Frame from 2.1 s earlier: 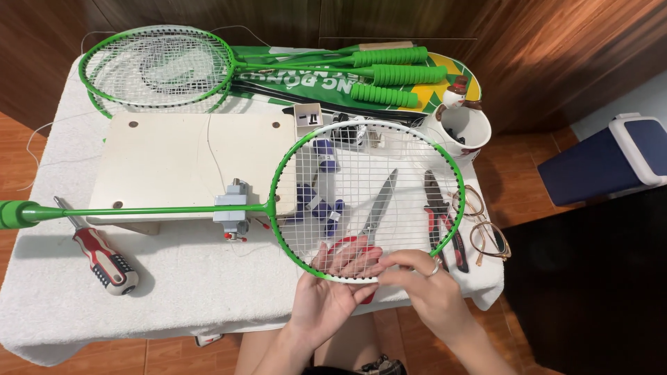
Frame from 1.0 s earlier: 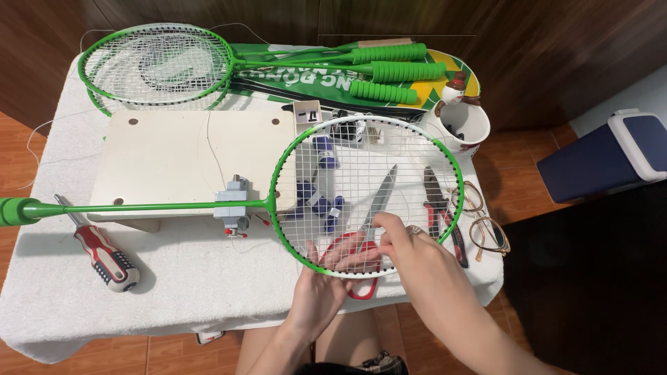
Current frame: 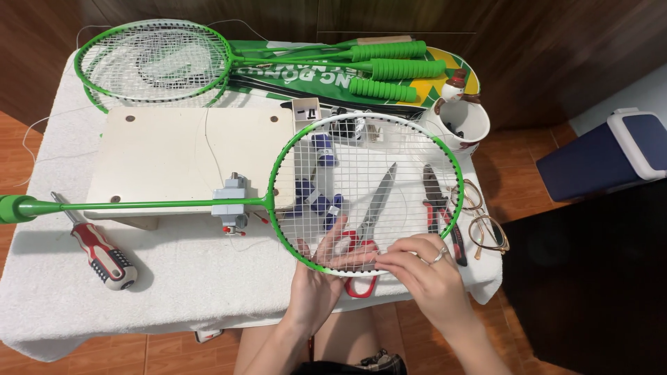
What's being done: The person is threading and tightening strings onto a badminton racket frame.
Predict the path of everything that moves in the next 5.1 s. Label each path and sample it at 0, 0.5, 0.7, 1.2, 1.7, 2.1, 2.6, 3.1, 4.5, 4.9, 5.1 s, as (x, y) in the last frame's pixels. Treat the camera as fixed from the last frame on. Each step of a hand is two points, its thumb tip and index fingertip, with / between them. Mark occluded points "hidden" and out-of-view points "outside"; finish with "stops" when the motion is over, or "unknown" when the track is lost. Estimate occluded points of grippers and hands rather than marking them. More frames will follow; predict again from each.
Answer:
thin white racket string: (376, 259) (368, 259) (372, 264) (373, 256) (365, 255) (366, 257) (367, 257) (368, 257) (366, 260) (361, 256) (360, 262)
left hand: (297, 238)/(343, 218) (297, 240)/(344, 222) (297, 238)/(346, 224) (304, 240)/(355, 233) (305, 248)/(352, 238) (304, 249)/(352, 241) (301, 251)/(346, 240) (298, 250)/(349, 240) stops
right hand: (381, 268)/(382, 257) (368, 263)/(376, 259) (371, 268)/(380, 265) (381, 264)/(392, 255) (368, 259)/(386, 235) (369, 265)/(380, 251) (372, 261)/(379, 243) (373, 263)/(379, 255) (382, 263)/(373, 260) (390, 260)/(371, 253) (386, 269)/(366, 261)

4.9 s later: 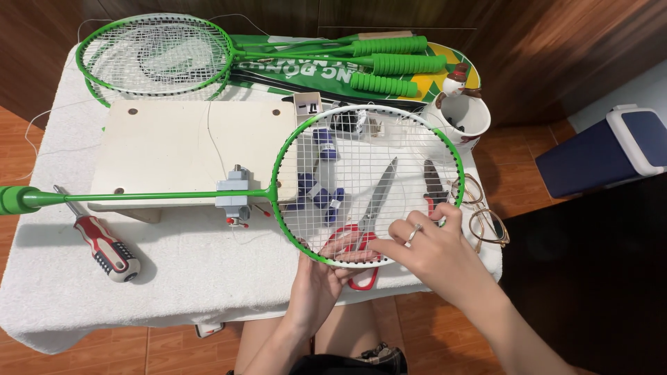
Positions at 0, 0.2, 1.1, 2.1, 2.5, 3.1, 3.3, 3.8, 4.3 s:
left hand: (306, 241)/(358, 236) (307, 241)/(356, 236) (307, 244)/(354, 236) (310, 237)/(354, 224) stops
right hand: (395, 250)/(377, 243) (392, 259)/(372, 251) (395, 264)/(382, 247) (398, 262)/(368, 244) (396, 263)/(367, 243) (399, 264)/(378, 247) (396, 263)/(378, 248) (396, 260)/(380, 248) (400, 259)/(380, 246)

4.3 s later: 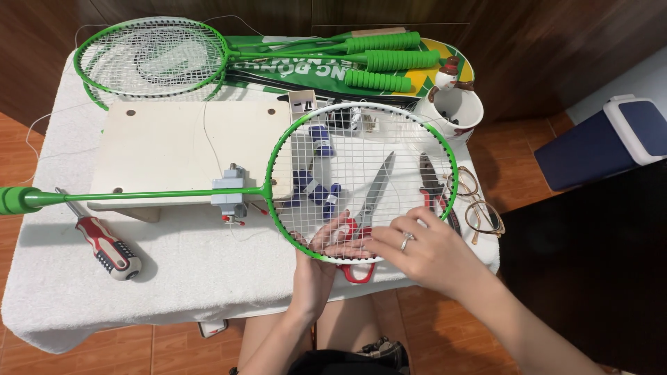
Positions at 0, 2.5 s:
thin white racket string: (364, 245) (346, 284)
left hand: (297, 231)/(346, 216) (312, 243)/(324, 235)
right hand: (391, 251)/(371, 239) (496, 340)/(494, 328)

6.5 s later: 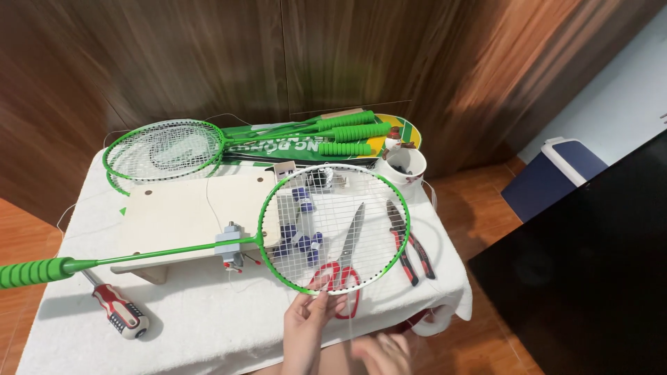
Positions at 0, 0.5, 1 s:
thin white racket string: (351, 331) (364, 329) (378, 326)

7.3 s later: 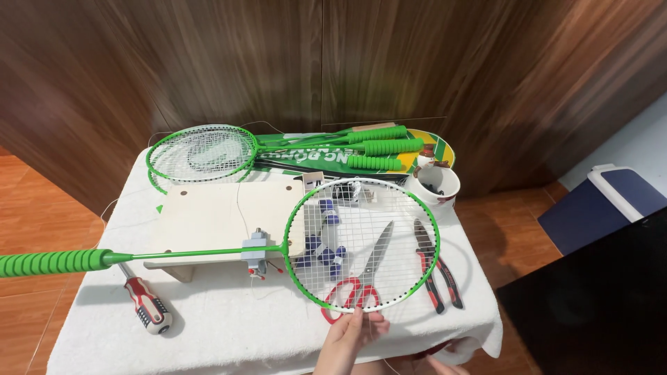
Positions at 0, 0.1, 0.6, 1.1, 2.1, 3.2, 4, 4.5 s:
thin white racket string: (386, 360) (368, 329) (366, 338) (365, 326) (361, 331) (361, 330) (361, 323) (378, 323)
left hand: (355, 309)/(378, 318) (356, 308)/(379, 318) (361, 309)/(373, 325) (362, 311)/(372, 319) (359, 307)/(373, 327) (342, 332)/(351, 330) (343, 310)/(355, 323) (372, 317)/(384, 325)
right hand: outside/(422, 359) (403, 362)/(401, 339) (369, 352)/(374, 364) (367, 354)/(360, 373) unknown

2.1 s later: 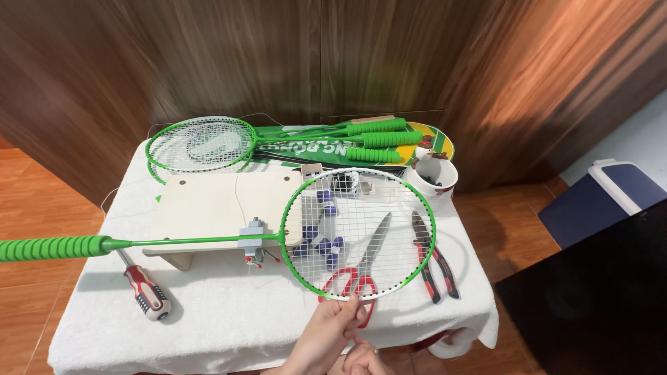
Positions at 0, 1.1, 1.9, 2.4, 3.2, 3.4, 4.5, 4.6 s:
thin white racket string: (356, 321) (356, 320) (357, 313) (373, 314) (369, 307) stops
left hand: (355, 297)/(368, 317) (338, 323)/(347, 320) (339, 300)/(351, 313) (367, 306)/(380, 315) (369, 308)/(376, 322) stops

